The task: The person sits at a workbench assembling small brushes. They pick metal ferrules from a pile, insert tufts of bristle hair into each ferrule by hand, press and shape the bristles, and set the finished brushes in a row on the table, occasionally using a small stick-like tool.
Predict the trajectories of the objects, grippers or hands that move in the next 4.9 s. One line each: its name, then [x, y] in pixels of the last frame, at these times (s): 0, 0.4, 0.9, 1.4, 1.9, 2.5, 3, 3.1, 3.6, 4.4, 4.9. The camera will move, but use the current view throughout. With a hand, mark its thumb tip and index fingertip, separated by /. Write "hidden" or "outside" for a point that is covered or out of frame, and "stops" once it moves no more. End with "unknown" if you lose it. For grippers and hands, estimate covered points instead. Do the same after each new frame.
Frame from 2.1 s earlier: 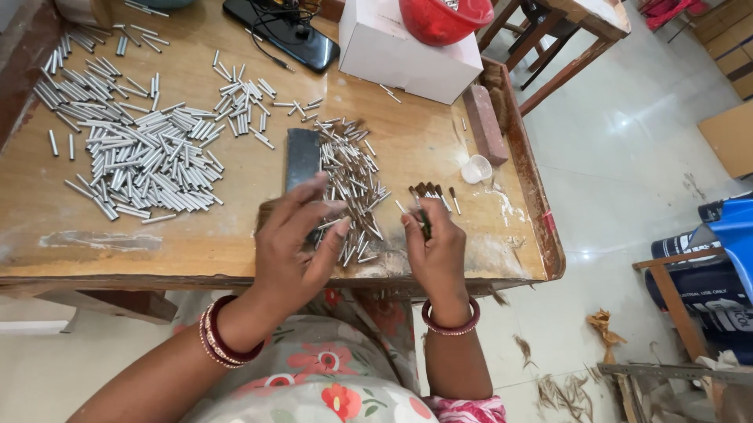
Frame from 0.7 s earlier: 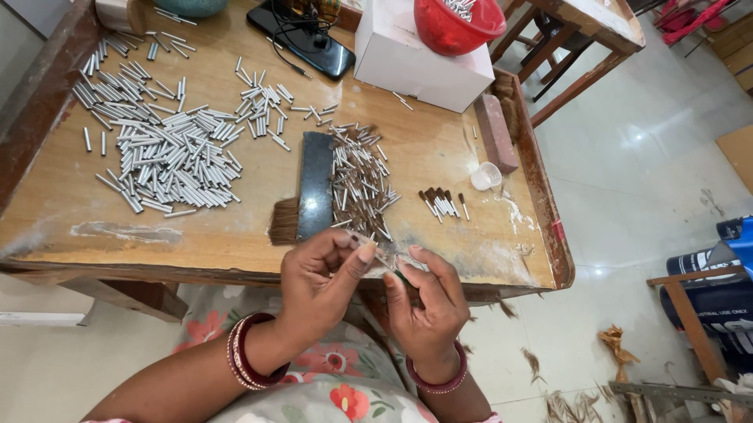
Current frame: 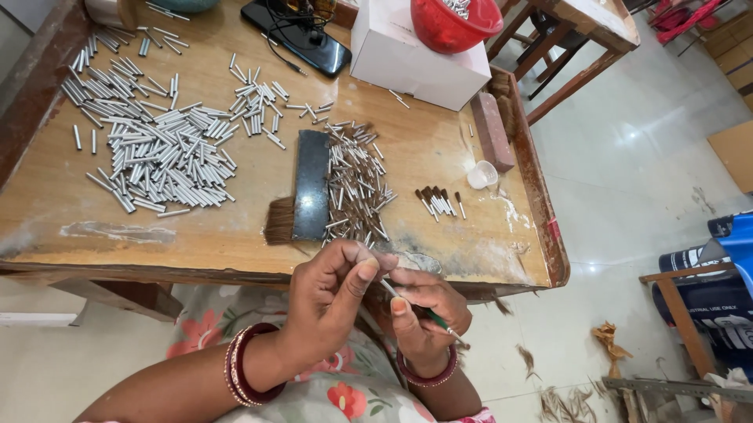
thin green-handled tool: [433, 317] [423, 335] [429, 210] [423, 225] [396, 268] [413, 281] [424, 302] [424, 304] [444, 243] [422, 277] [396, 275]
metal ferrule with brown bristles: [386, 283] [369, 275] [395, 237] [419, 201] stops
metal ferrule with brown bristles: hidden hidden hidden [400, 219] [370, 237] [373, 243] [387, 277] [386, 267] [422, 213] [416, 206] [416, 206]
metal ferrule with brown bristles: hidden hidden hidden hidden hidden hidden hidden hidden hidden [388, 261] [368, 238]
left hand: [371, 268]/[374, 273] [386, 282]/[379, 283] [331, 217]/[320, 197] [347, 226]/[344, 212] [357, 236]/[360, 233] [367, 246]/[362, 253] [374, 262]/[381, 265] [377, 268]/[382, 261] [345, 229]/[333, 209] [373, 271]/[377, 256] [355, 237]/[358, 240]
right hand: [396, 300]/[404, 291] [391, 305]/[402, 301] [416, 209]/[419, 197] [406, 228]/[410, 224] [396, 272]/[398, 254] [390, 273]/[401, 261] [396, 288]/[400, 280] [393, 288]/[399, 281] [423, 237]/[425, 232] [392, 264]/[399, 258] [388, 267]/[396, 260]

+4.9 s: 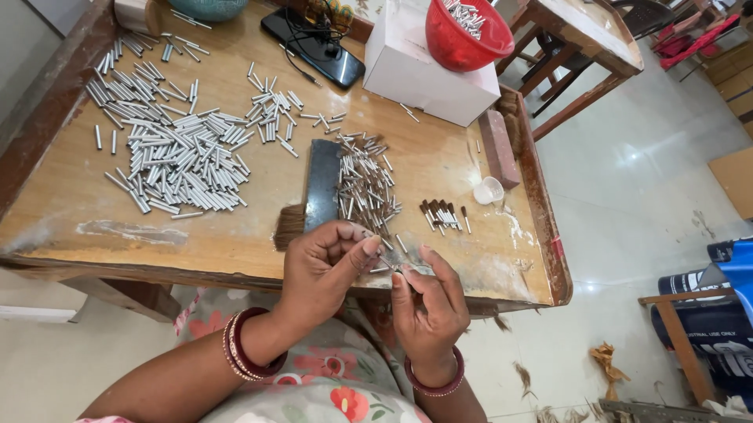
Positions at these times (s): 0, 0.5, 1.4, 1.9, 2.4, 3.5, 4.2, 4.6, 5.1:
thin green-handled tool: [407, 282] [409, 281] [437, 316] [435, 322] [421, 255] [408, 282] [445, 329] [446, 331] [436, 275]
metal ferrule with brown bristles: [381, 244] [381, 249] [397, 285] [389, 276] [431, 219] stops
metal ferrule with brown bristles: [400, 242] [400, 242] [400, 242] [400, 242] [405, 245] [390, 262] [399, 283] [401, 287] [416, 241]
left hand: [369, 243]/[371, 246] [369, 248]/[367, 250] [387, 276]/[390, 276] [399, 290]/[392, 294] [358, 234]/[353, 211] [380, 258]/[380, 263] [394, 287]/[393, 284] [384, 274]/[391, 275] [382, 265]/[373, 238]
right hand: [399, 274]/[408, 268] [400, 273]/[408, 269] [405, 297]/[410, 287] [404, 301]/[409, 293] [413, 251]/[418, 245] [403, 277]/[410, 270] [403, 301]/[409, 289] [404, 301]/[411, 295] [425, 263]/[428, 263]

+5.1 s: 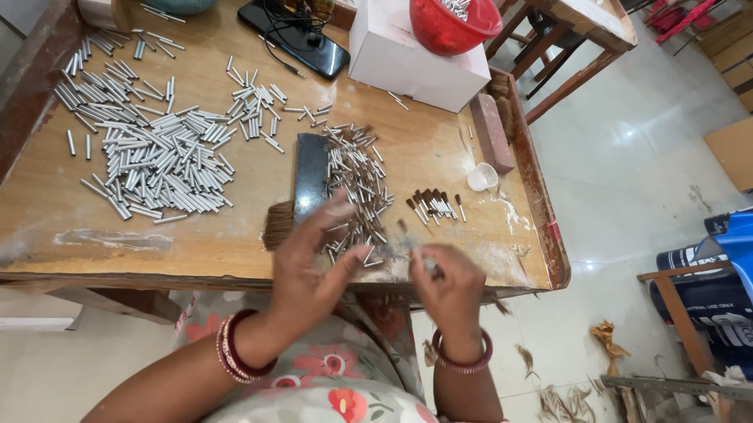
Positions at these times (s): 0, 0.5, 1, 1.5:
thin green-handled tool: [428, 264] [403, 226] [390, 263] [395, 272]
metal ferrule with brown bristles: hidden [387, 217] [362, 241] [378, 258]
left hand: [369, 259]/[358, 232] [328, 223]/[319, 203] [352, 242]/[355, 242] [364, 252]/[364, 260]
right hand: [416, 253]/[419, 252] [391, 225]/[395, 219] [394, 266]/[397, 247] [390, 267]/[396, 259]

